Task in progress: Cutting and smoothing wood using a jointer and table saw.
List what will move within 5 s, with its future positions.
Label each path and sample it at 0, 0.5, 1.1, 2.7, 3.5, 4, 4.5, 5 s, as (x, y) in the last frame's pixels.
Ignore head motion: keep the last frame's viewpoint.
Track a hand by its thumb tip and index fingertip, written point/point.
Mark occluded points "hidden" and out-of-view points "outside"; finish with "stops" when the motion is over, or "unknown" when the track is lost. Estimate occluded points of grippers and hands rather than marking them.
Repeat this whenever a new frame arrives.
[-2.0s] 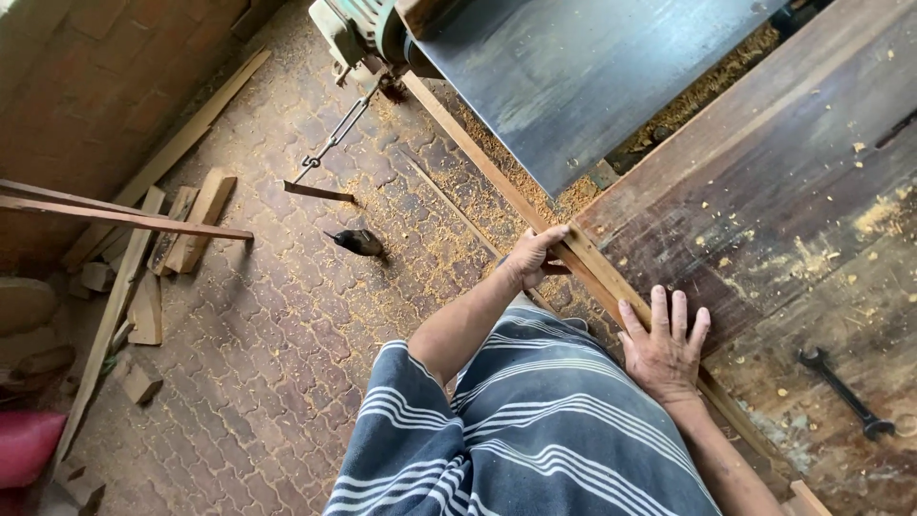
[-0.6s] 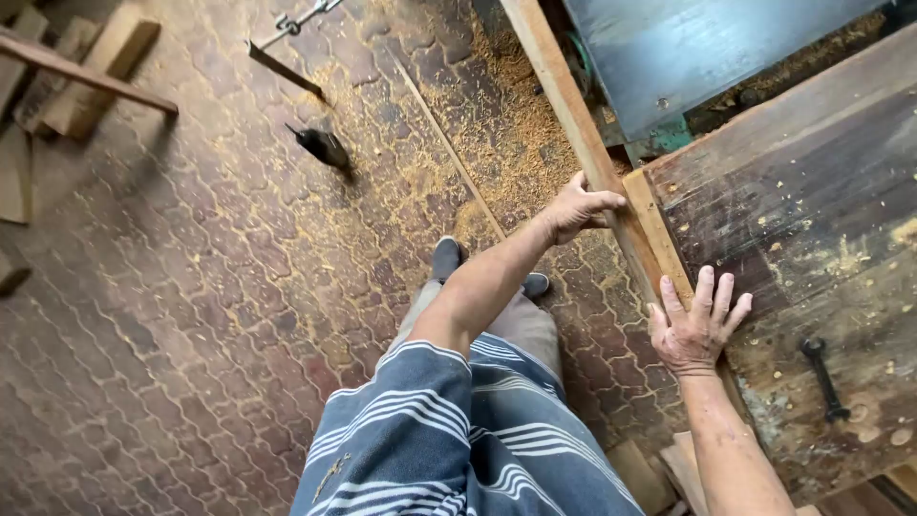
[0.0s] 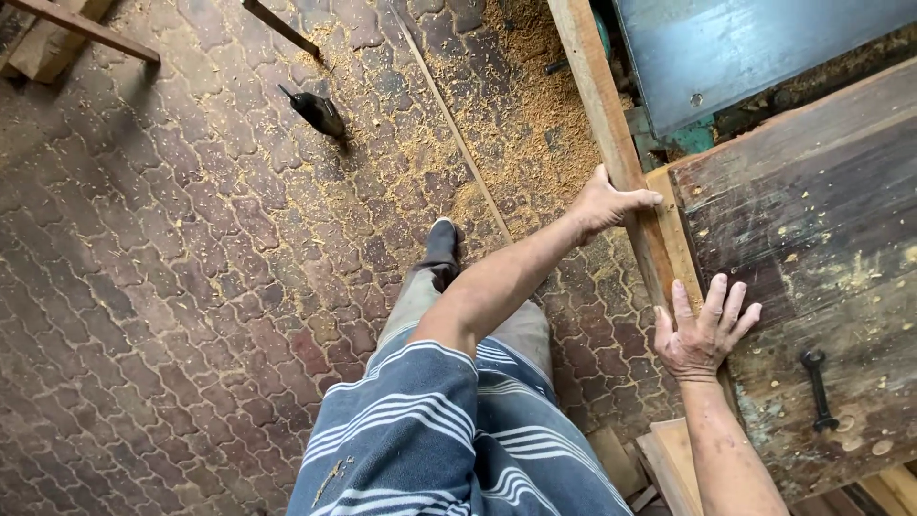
long wooden plank with two holes: (632, 191) (633, 186) (628, 184) (632, 178) (628, 167) (623, 170) (629, 168) (634, 169)
left hand: (657, 198)/(624, 168) (662, 195)/(626, 166) (659, 194)/(621, 163) (663, 203)/(647, 185) (662, 183)/(633, 163) (666, 179)/(645, 171) (665, 174)/(642, 174) (667, 164)/(638, 171)
right hand: (659, 307)/(677, 281) (659, 305)/(678, 280) (656, 305)/(677, 280) (656, 315)/(675, 289) (659, 321)/(679, 315) (701, 308)/(672, 290) (695, 305)/(670, 293) (703, 303)/(673, 289)

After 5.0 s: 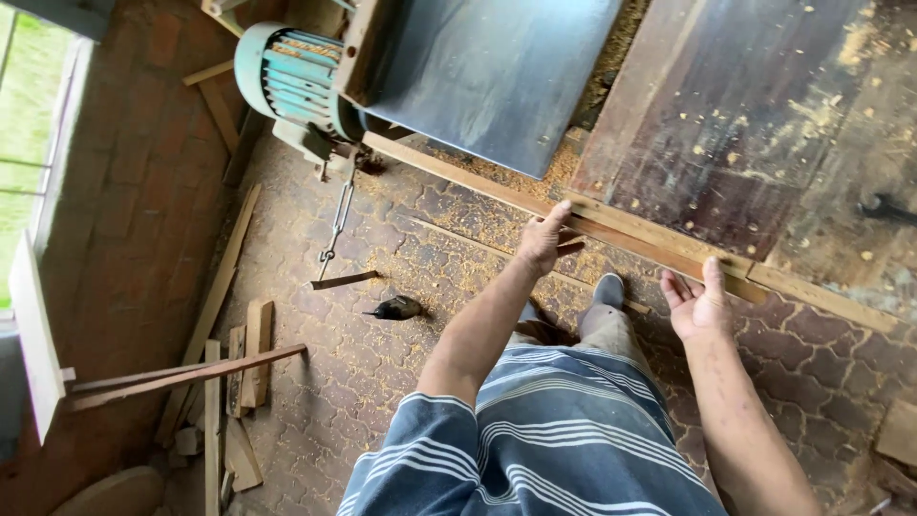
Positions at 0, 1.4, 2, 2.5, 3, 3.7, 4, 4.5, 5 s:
long wooden plank with two holes: (562, 216) (555, 234) (539, 240) (527, 251) (546, 221) (551, 220) (551, 205) stops
left hand: (567, 203)/(568, 214) (577, 234)/(565, 236) (564, 240)/(554, 243) (553, 254)/(546, 255) (565, 221)/(559, 222) (562, 214)/(556, 218) (571, 213)/(572, 213) (569, 216)/(575, 215) (575, 215)/(579, 218)
right hand: (714, 257)/(692, 260) (722, 291)/(694, 291) (706, 298)/(684, 301) (690, 318)/(665, 321) (703, 274)/(686, 271) (724, 280)/(717, 278) (742, 281)/(735, 278) (723, 309)/(728, 307) (661, 282)/(717, 220)

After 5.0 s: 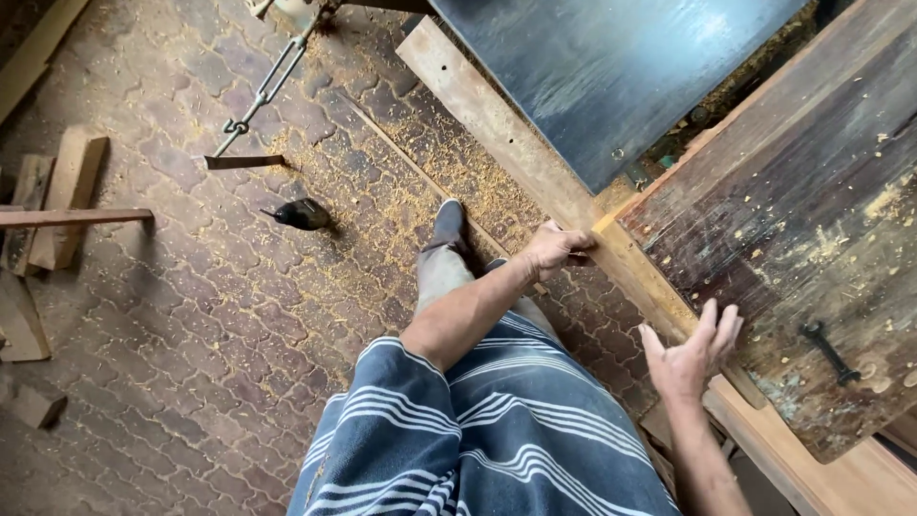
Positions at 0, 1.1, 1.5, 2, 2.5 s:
long wooden plank with two holes: (567, 202) (567, 197) (565, 192) (567, 191) (576, 165)
left hand: (590, 233)/(592, 237) (586, 227)/(589, 227) (589, 223)/(593, 222) (578, 216)/(590, 222) (577, 194)/(587, 192)
right hand: (641, 330)/(717, 300) (634, 315)/(722, 275) (645, 300)/(707, 289) (639, 289)/(692, 283) (642, 265)/(685, 256)

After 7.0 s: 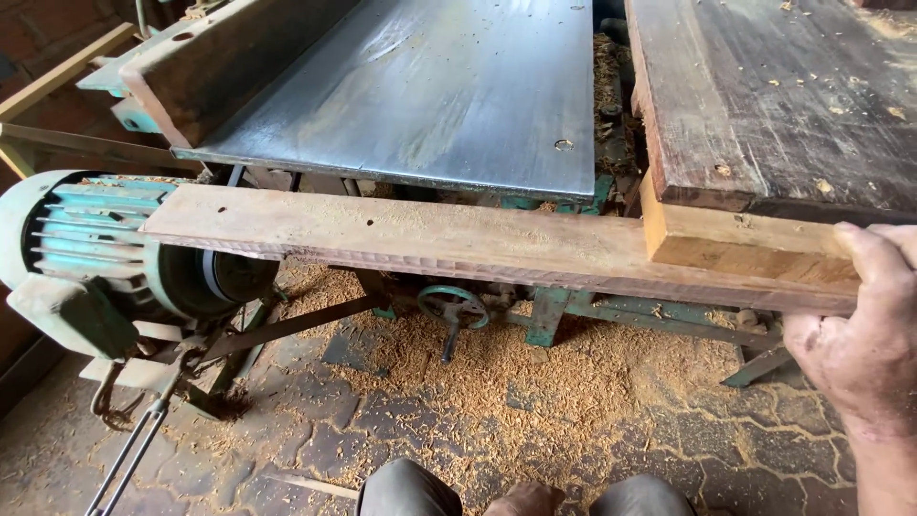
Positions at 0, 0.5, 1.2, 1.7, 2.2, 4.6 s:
long wooden plank with two holes: (559, 248) (551, 255) (540, 249) (533, 251) (560, 252) (520, 250)
left hand: outside/(561, 508) outside/(554, 515) outside/(552, 494) (540, 313)/(561, 245) (546, 273)/(562, 255) (563, 288)/(563, 246)
right hand: (826, 274)/(856, 234) (821, 279)/(848, 237) (790, 282)/(814, 247) (763, 274)/(771, 245) (747, 284)/(771, 237) (738, 292)/(759, 256)

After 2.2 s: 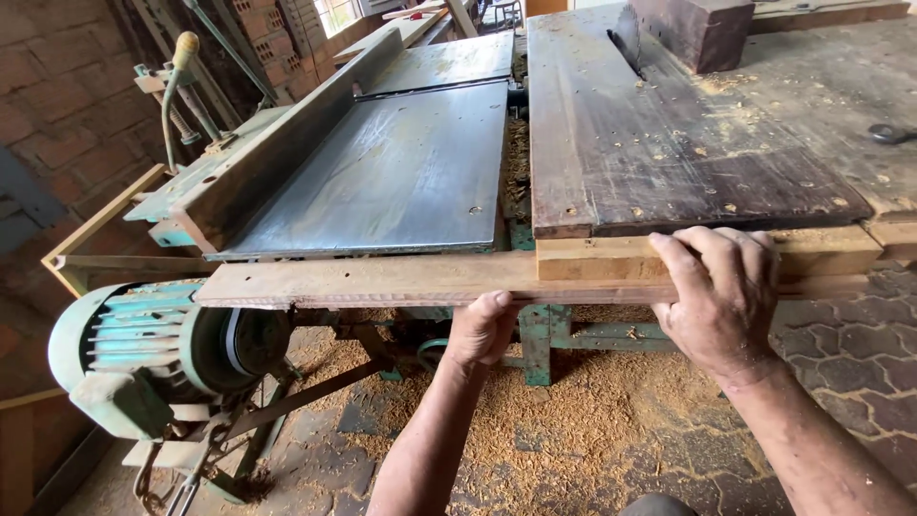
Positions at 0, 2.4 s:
long wooden plank with two holes: (513, 277) (494, 285)
right hand: (663, 277)/(656, 235) (696, 294)/(699, 259)

